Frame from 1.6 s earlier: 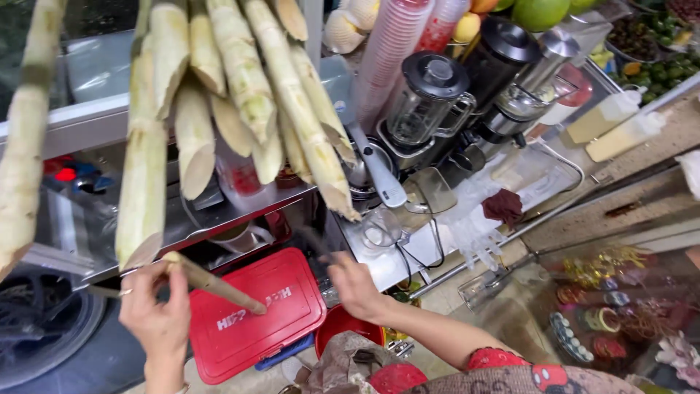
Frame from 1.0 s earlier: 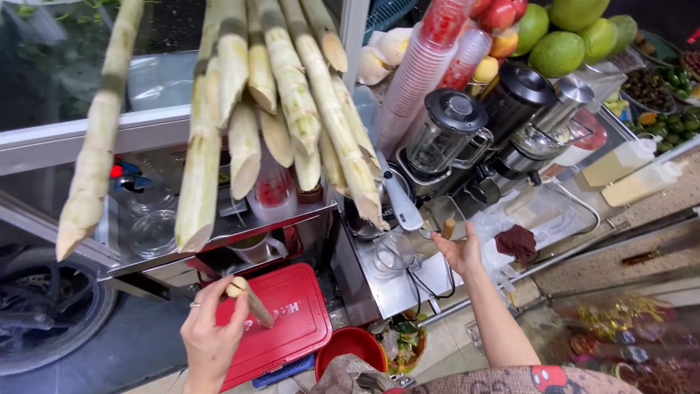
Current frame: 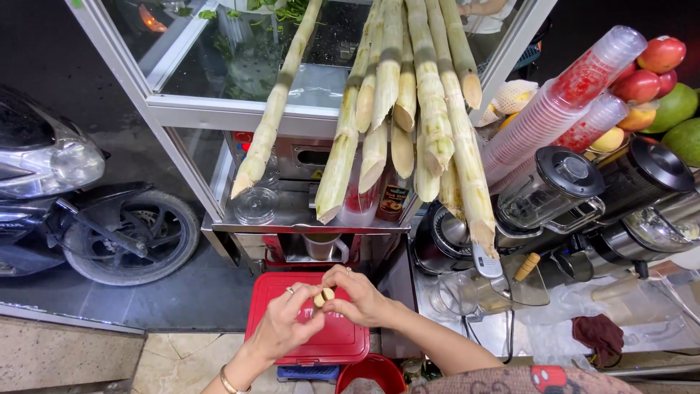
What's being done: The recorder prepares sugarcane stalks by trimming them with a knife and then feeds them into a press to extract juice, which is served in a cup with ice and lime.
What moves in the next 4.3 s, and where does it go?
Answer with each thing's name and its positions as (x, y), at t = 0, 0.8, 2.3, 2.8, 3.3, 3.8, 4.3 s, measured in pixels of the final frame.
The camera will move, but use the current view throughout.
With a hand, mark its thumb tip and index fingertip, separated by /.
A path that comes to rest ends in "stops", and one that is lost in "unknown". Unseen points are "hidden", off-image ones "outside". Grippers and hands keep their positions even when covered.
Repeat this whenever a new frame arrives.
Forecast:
split sugarcane stalk: (323, 298) (363, 321) (342, 234) (335, 220) (335, 225) (340, 233) (341, 225)
peeled sugarcane stalk with pointed tip: (279, 96) (279, 96) (279, 96) (279, 96) (279, 96) (326, 91) (343, 62)
left hand: (321, 310)/(319, 290) (330, 346)/(324, 350) (339, 300)/(324, 273) (305, 290)/(297, 267) (221, 210)/(193, 176) (327, 156)/(328, 132) (336, 112)/(330, 109)
right hand: (324, 310)/(327, 288) (336, 260)/(339, 261) (345, 251)/(339, 251) (334, 220)/(330, 220) (334, 211)/(329, 211) (333, 210)/(331, 211) (336, 210)/(335, 213)

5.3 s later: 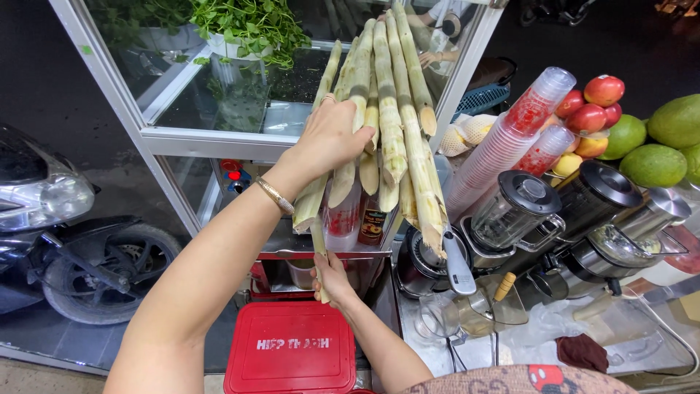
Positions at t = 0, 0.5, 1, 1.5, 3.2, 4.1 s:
split sugarcane stalk: (319, 250) (342, 251) (349, 250) (345, 239) (305, 227) (305, 227)
long peeled sugarcane stalk: (415, 71) (415, 71) (445, 66) (460, 44) (269, 339) (304, 349)
left hand: (371, 131)/(353, 119) (441, 165)/(434, 138) (430, 154)/(429, 124) (421, 82)/(421, 82) outside (261, 350)/(249, 341)
right hand: (317, 254)/(314, 254) (329, 228)/(325, 233) (331, 224)/(329, 231) (330, 224)/(327, 229) (258, 376)/(265, 371) (279, 391)/(279, 384)

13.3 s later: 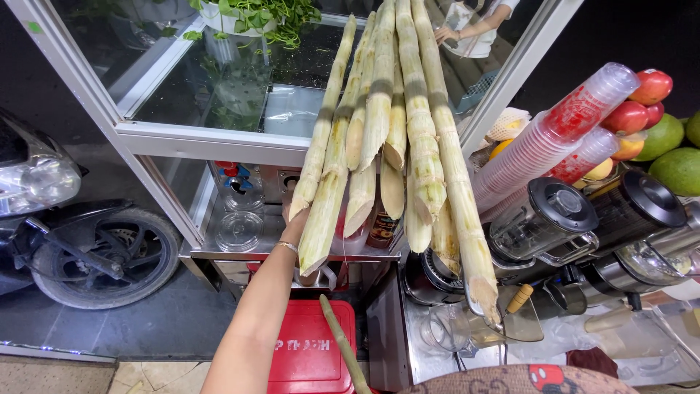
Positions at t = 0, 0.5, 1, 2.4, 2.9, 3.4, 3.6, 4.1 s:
long peeled sugarcane stalk: hidden hidden (271, 270) (279, 285) (293, 301) (302, 300) (300, 303) (302, 320)
peeled sugarcane stalk with pointed tip: (325, 115) (325, 115) (325, 111) (311, 123) stops
left hand: (318, 200)/(306, 197) (258, 253)/(236, 241) (322, 156)/(322, 170) outside/(263, 392) unknown

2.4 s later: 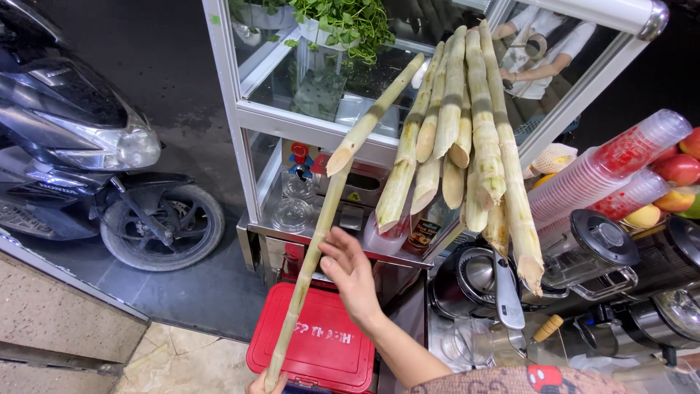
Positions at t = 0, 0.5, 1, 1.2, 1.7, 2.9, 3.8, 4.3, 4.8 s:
long peeled sugarcane stalk: (308, 268) (324, 278) (328, 285) (326, 287) (335, 289) (350, 256) (352, 274) (356, 272) (357, 260)
right hand: (325, 260)/(333, 230) (312, 288)/(312, 279) (321, 288)/(322, 283) (319, 296)/(325, 280) (355, 336)/(333, 329) (365, 355)/(365, 360) (333, 351)/(330, 339) (368, 352)/(355, 342) (385, 202)/(398, 179)

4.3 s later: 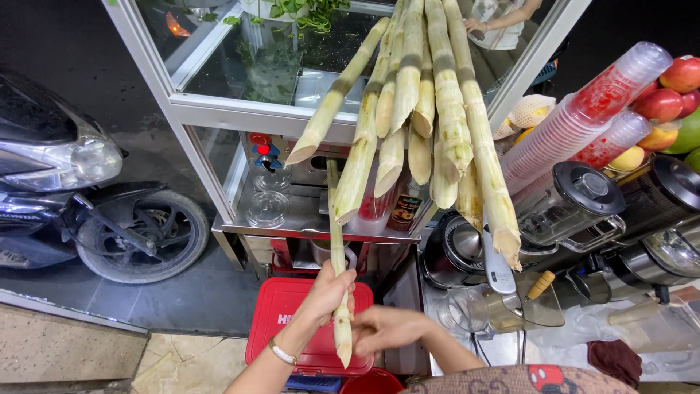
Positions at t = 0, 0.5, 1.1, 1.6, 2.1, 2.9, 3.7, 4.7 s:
short stack of clear plastic cups with red print: (372, 206) (367, 206) (386, 259) (364, 223) (375, 194) stops
clear plastic cup with red print: hidden hidden (419, 273) (446, 296) (417, 322) (262, 378) (269, 363) (280, 362)
red cooler lid: (311, 324) (311, 324) (311, 324) (311, 324) (311, 324) (319, 314) (313, 254) (313, 254)
left hand: (354, 271)/(346, 268) (338, 240)/(348, 244) (368, 267)/(350, 262) (326, 233)/(336, 233) (343, 225)/(351, 223) (279, 373)/(231, 354) (284, 377)/(249, 343) (300, 371)/(265, 348)
right hand: (358, 344)/(345, 334) (361, 184)/(371, 157) (437, 271)/(444, 260) (497, 300)/(470, 295) (454, 327)/(425, 327) (364, 353)/(365, 367) (354, 292)/(350, 283) (341, 315)/(347, 317)

